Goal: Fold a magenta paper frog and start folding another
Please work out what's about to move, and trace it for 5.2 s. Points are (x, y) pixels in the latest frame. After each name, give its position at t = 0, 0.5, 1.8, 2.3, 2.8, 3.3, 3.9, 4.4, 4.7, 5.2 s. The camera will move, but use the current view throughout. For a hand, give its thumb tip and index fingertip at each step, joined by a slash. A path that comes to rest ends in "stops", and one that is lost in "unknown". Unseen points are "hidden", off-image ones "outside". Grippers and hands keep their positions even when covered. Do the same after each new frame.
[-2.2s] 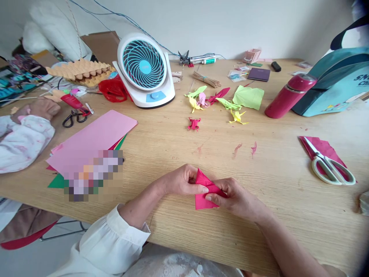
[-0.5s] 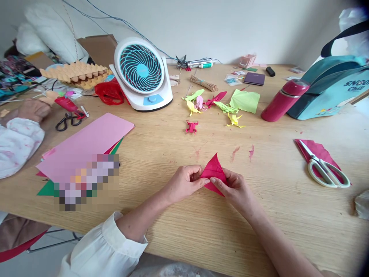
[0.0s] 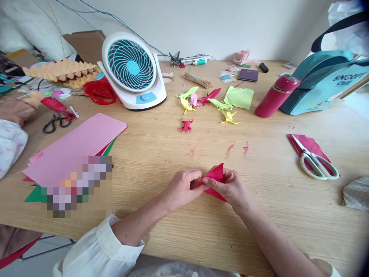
folded magenta paper triangle: (215, 182) (216, 186) (217, 190) (217, 189) (217, 193) (208, 180) (200, 187) (200, 183) (205, 180) (211, 174)
left hand: (205, 184)/(194, 189) (207, 189)/(197, 191) (210, 194)/(195, 194) (210, 194)/(195, 193) (208, 197)/(193, 194) unknown
right hand: (202, 181)/(212, 185) (207, 178)/(212, 182) (217, 170)/(220, 172) (226, 163)/(220, 162) (234, 158)/(231, 162) (205, 182)/(210, 187) (202, 191)/(215, 197) (200, 188)/(212, 196) (201, 185)/(207, 192) (205, 178)/(208, 181)

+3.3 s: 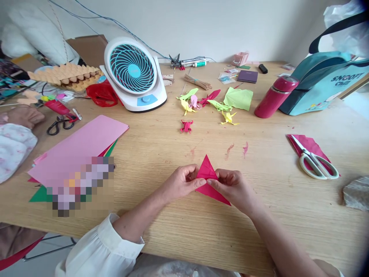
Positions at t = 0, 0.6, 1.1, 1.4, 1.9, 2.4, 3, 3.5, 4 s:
folded magenta paper triangle: (208, 180) (200, 187) (200, 183) (204, 180) (211, 174) (214, 185) (210, 190) (204, 192) (203, 191)
right hand: (205, 182)/(209, 187) (202, 190)/(214, 197) (200, 188)/(212, 196) (200, 184)/(207, 191) (205, 178)/(208, 181) (210, 172)/(212, 178) (204, 179)/(208, 186) (216, 168)/(216, 183) (207, 177)/(210, 184)

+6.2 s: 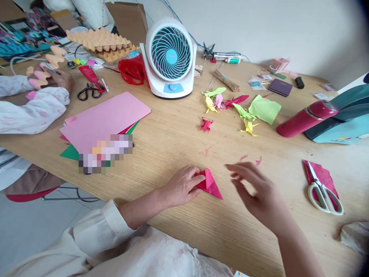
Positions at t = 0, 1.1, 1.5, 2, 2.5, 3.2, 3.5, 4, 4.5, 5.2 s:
folded magenta paper triangle: (209, 185) (210, 185) (211, 188) (209, 186) (207, 192) (207, 192) (205, 190) (202, 189) stops
left hand: (198, 190)/(206, 181) (205, 187)/(204, 182) (206, 184)/(207, 182) (207, 183)/(204, 181) (207, 185)/(203, 183) (204, 183)/(202, 182) (201, 183)/(198, 178) (189, 175)/(191, 176) (187, 173)/(188, 174) (187, 171)/(185, 173)
right hand: (233, 180)/(223, 168) (215, 183)/(213, 187) (213, 180)/(216, 184) (214, 179)/(221, 182) (216, 184)/(215, 188) (212, 181)/(215, 188) (213, 180)/(215, 188) (212, 185)/(211, 187) (206, 189)/(206, 188) (211, 184)/(211, 187)

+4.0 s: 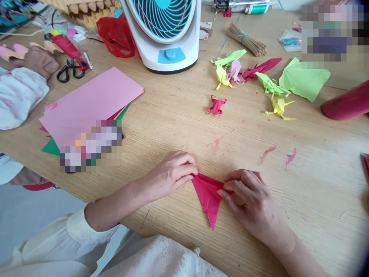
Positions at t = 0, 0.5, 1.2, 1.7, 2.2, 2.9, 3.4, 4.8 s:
left hand: (193, 174)/(196, 176) (191, 172)/(192, 174) (190, 169)/(188, 172) (191, 168)/(188, 170) (190, 168)/(188, 170) (191, 167)/(189, 169) (190, 167)/(188, 169) (195, 210)/(206, 189)
right hand: (224, 190)/(223, 193) (216, 195)/(217, 194) (223, 187)/(224, 191) (222, 186)/(223, 190) (223, 185)/(223, 190) (222, 186)/(224, 190) (223, 185)/(224, 190) (219, 192)/(210, 186)

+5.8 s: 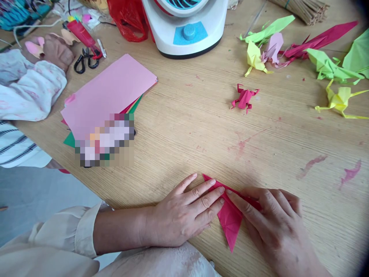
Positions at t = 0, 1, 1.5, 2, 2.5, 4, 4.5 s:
folded magenta paper triangle: (229, 208) (229, 209) (230, 208) (230, 208) (232, 207) (233, 201) (232, 203)
left hand: (211, 222)/(223, 204) (209, 223)/(223, 204) (208, 224)/(222, 204) (208, 224)/(224, 202) (209, 225)/(224, 202) (212, 234)/(224, 198) (214, 231)/(225, 194)
right hand: (244, 211)/(231, 198) (245, 210)/(230, 198) (244, 209)/(229, 196) (245, 208)/(231, 198) (258, 201)/(261, 188) (211, 236)/(222, 206) (212, 236)/(226, 205)

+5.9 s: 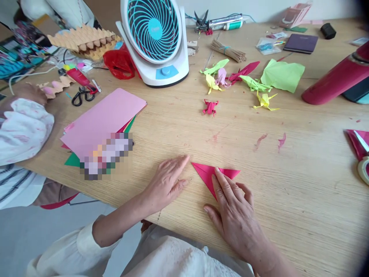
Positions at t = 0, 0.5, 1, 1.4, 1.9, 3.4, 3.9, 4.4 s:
folded magenta paper triangle: (213, 177) (225, 172) (226, 170) (227, 171) (228, 171) (234, 172) (231, 184) (232, 185)
left hand: (188, 179)/(191, 156) (209, 187)/(211, 168) (208, 188)/(214, 168) (206, 186)/(214, 168) (208, 185)/(215, 168) (223, 173)/(219, 170) (224, 174)/(230, 167) (227, 182)/(228, 180)
right hand: (208, 203)/(211, 180) (225, 197)/(224, 173) (212, 189)/(217, 169) (221, 192)/(225, 171) (228, 194)/(232, 174) (241, 190)/(243, 180) (241, 188)/(247, 191) (233, 190)/(248, 180)

